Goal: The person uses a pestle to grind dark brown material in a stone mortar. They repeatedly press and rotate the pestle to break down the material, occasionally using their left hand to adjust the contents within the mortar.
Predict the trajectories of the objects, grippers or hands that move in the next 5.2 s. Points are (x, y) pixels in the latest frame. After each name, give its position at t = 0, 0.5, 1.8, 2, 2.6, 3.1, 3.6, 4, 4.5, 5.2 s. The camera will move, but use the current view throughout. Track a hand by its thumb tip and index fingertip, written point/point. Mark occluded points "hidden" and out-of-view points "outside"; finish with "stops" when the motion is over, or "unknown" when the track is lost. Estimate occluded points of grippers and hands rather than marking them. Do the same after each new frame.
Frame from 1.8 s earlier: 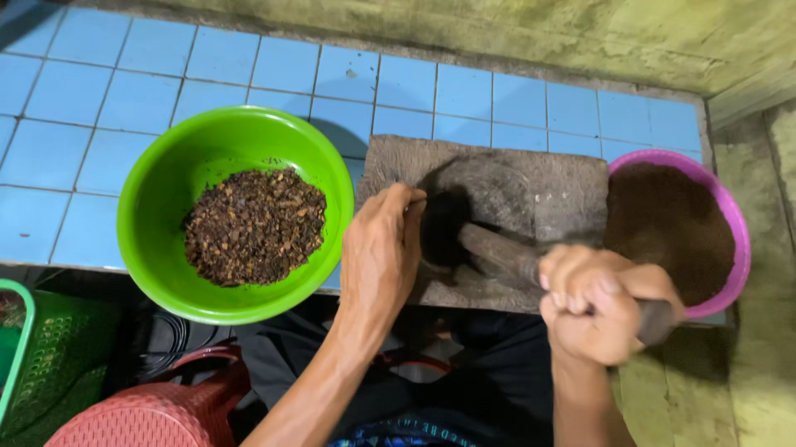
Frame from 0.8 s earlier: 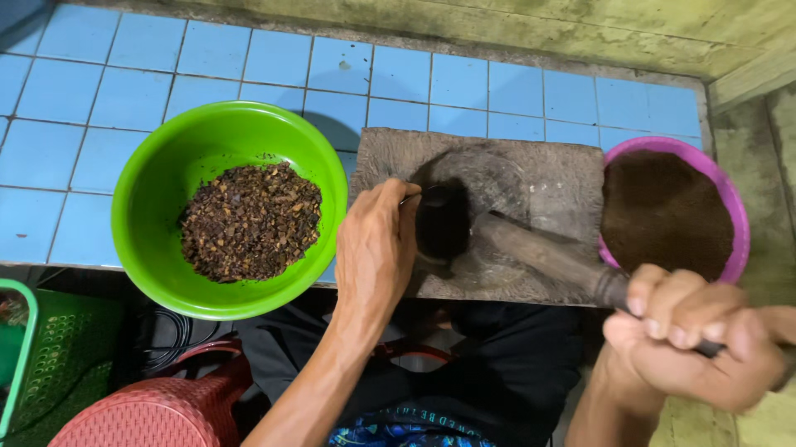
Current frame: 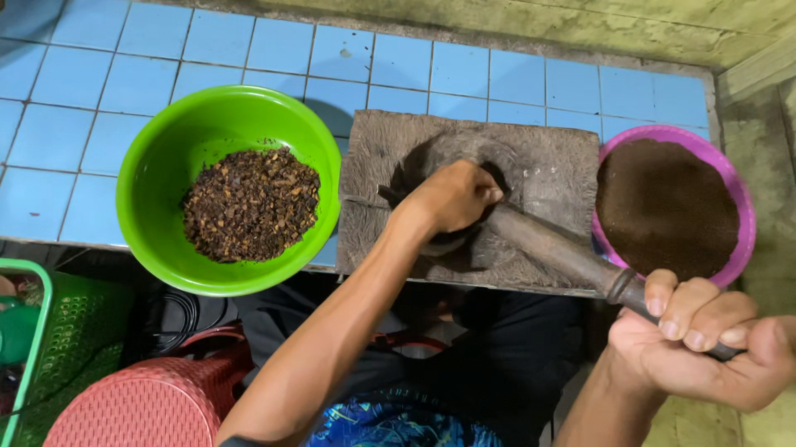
long wooden pestle: (612, 282) (611, 283) (598, 288) (597, 287) (585, 284) (525, 252) (503, 195) (519, 210) (486, 191) (498, 203)
left hand: (497, 194)/(490, 213) (503, 197)/(460, 209) (446, 185)/(450, 161) (456, 176)/(470, 170) (451, 185)/(459, 183) (442, 185)/(447, 185) (410, 165)/(430, 152) stops
right hand: (770, 332)/(712, 353) (764, 334)/(714, 353) (726, 358)/(685, 367) (724, 353)/(684, 367) (706, 346)/(676, 362) (570, 260)/(574, 282) (539, 180)/(548, 215) (596, 189)/(580, 218) (514, 160)/(515, 217) (529, 183)/(536, 231)

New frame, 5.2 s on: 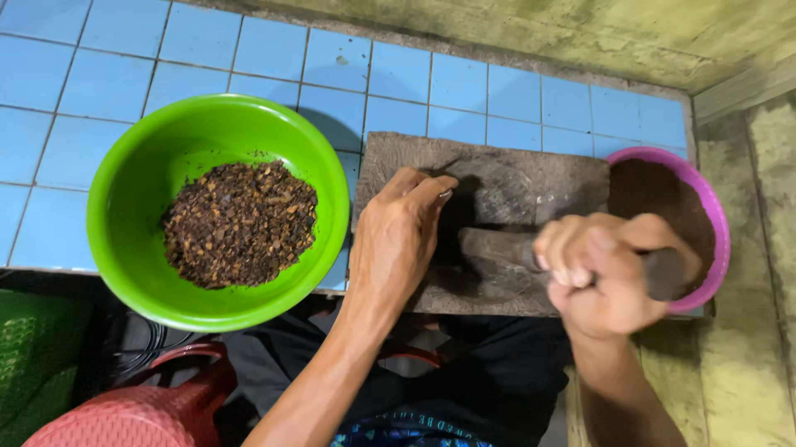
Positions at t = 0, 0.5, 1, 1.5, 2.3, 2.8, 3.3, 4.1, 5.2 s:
long wooden pestle: (547, 255) (528, 228) (620, 279) (534, 231) (545, 258) (572, 288) (580, 247) (632, 323) (624, 329)
small metal spoon: (444, 195) (449, 191) (452, 192) (455, 193) (471, 200) (458, 214) (443, 205) (466, 244) (480, 242)
left hand: (439, 199)/(454, 183) (437, 197)/(460, 177) (461, 234)/(479, 233) (439, 198)/(465, 182) (462, 200)/(488, 187) (448, 214)/(466, 204) (424, 208)/(456, 190) (452, 245)/(472, 236) (472, 240)/(487, 232)
right hand: (587, 240)/(587, 286) (555, 197)/(561, 232) (748, 316)/(763, 346) (564, 202)/(565, 255) (582, 237)/(573, 285) (607, 284)/(596, 322) (600, 287)/(640, 290) (772, 398)/(734, 417) (757, 405)/(729, 421)

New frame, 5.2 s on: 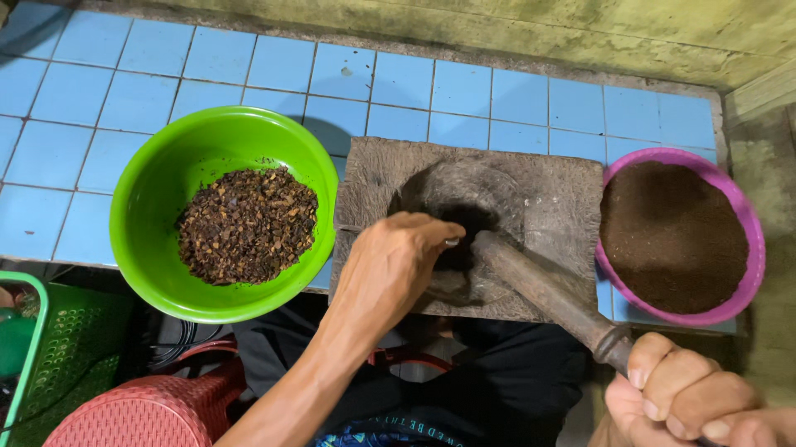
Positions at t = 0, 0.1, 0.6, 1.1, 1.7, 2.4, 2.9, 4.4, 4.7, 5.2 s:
long wooden pestle: (601, 335) (600, 337) (600, 336) (568, 292) (482, 263) (494, 268) (554, 285) (544, 304) (592, 343) (592, 347)
small metal spoon: (451, 242) (454, 246) (443, 230) (419, 215) (406, 213) (409, 215) (422, 228) hidden (433, 246) (452, 229)
left hand: (443, 240)/(460, 232) (445, 243)/(458, 241) (435, 229)/(450, 221) (402, 219)/(430, 203) (398, 221)/(413, 198) (402, 216)/(417, 198) (405, 232)/(433, 211) (426, 238)/(447, 241) (417, 249)/(442, 233) (437, 230)/(455, 223)
right hand: (737, 421)/(709, 438) (751, 417)/(702, 435) (750, 418)/(705, 435) (710, 324)/(665, 363) (520, 253)/(528, 286) (538, 266)/(533, 302) (552, 307)/(606, 322) (600, 323)/(584, 347) (733, 433)/outside (638, 415)/outside

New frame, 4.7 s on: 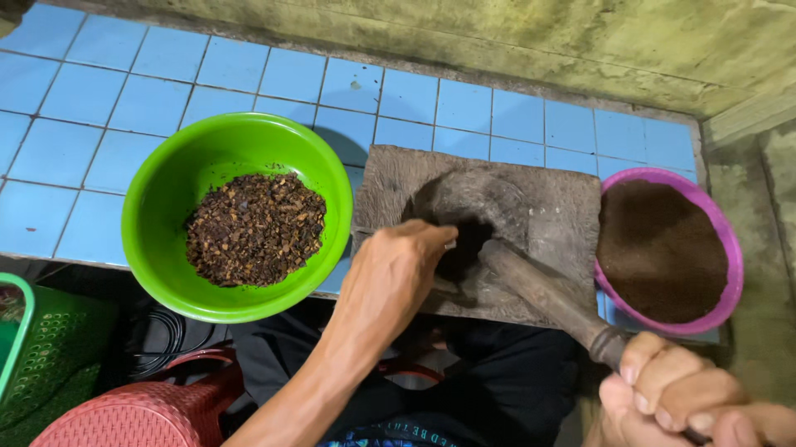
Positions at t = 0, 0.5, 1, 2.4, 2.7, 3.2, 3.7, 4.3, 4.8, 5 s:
small metal spoon: (448, 246) (464, 231) (459, 235) hidden hidden hidden hidden (440, 228) (446, 227) (461, 254)
left hand: (433, 248)/(456, 234) (450, 232)/(466, 226) (445, 231)/(467, 226) (517, 219)/(468, 236) (512, 226)/(478, 254) (500, 220)/(480, 237) (472, 214)/(465, 216) (444, 178)/(443, 171) (447, 191)/(435, 206) (458, 215)/(434, 228)
right hand: (727, 411)/(696, 434) (639, 403)/(706, 441) (619, 396)/(707, 439) (740, 420)/(707, 436) (731, 418)/(704, 435) (721, 432)/(709, 443) (732, 421)/(685, 432) (725, 417)/(670, 434) (709, 419)/(676, 435) (711, 408)/(691, 422)

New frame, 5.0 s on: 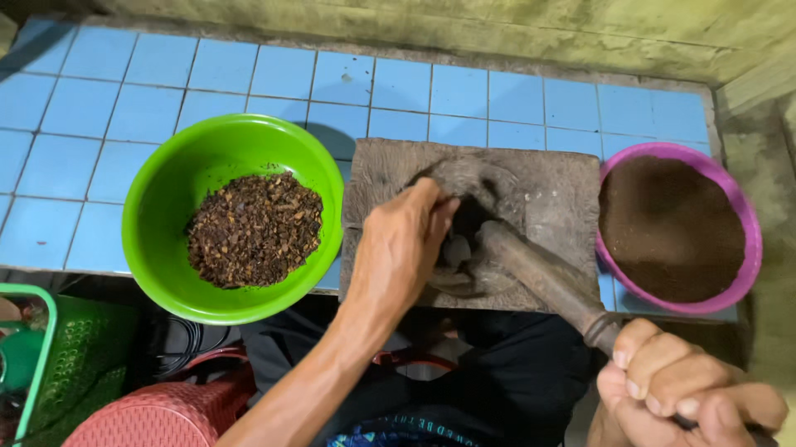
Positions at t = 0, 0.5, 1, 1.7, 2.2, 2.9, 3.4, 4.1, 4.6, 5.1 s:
long wooden pestle: (593, 320) (599, 323) (597, 320) (545, 251) (524, 264) (541, 261) (607, 311) (613, 323) (611, 324) (606, 327)
small metal spoon: (454, 246) (446, 219) hidden hidden hidden hidden hidden hidden hidden hidden
left hand: (451, 206)/(426, 220) (437, 203)/(419, 215) (450, 207)/(434, 215) (408, 196)/(397, 206) (436, 220)/(423, 213) (443, 212)/(432, 210) (451, 232)/(439, 232) (433, 222)/(430, 220) (424, 240)/(432, 232) (417, 231)/(417, 224)
right hand: (719, 400)/(696, 415) (722, 403)/(699, 420) (729, 403)/(699, 418) (649, 248)/(631, 285) (585, 259)/(572, 297) (593, 262)/(579, 299) (746, 381)/(716, 400) (757, 404)/(720, 418) (759, 406)/(725, 422) (755, 414)/(706, 426)

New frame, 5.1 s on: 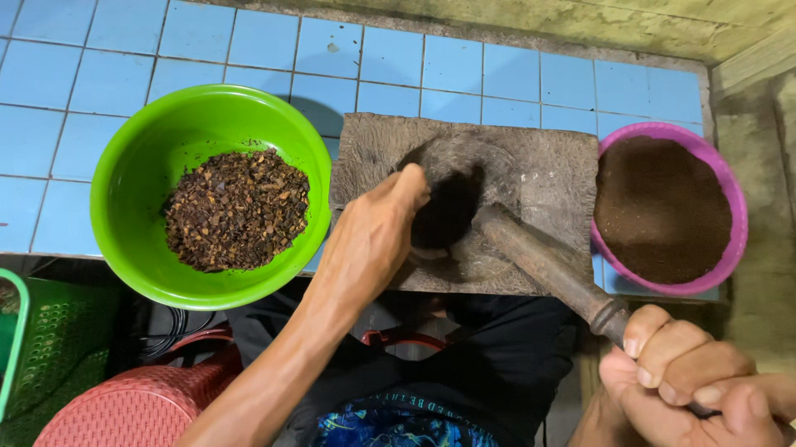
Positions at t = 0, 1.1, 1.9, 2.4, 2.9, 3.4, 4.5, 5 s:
long wooden pestle: (599, 310) (516, 226) (585, 284) (608, 313) (607, 314) (611, 310) stops
left hand: (407, 215)/(408, 207) (401, 187)/(392, 187) (409, 224)/(428, 205) (424, 217)/(446, 201) (426, 246)/(441, 230) (426, 210)/(432, 198) (396, 233)/(411, 213) (415, 216)/(422, 210)
right hand: (746, 396)/(697, 407) (574, 201)/(571, 240) (698, 324)/(691, 344) (752, 394)/(696, 411) (755, 396)/(702, 411) (754, 391)/(713, 406) (761, 382)/(731, 397) (761, 382)/(727, 397)

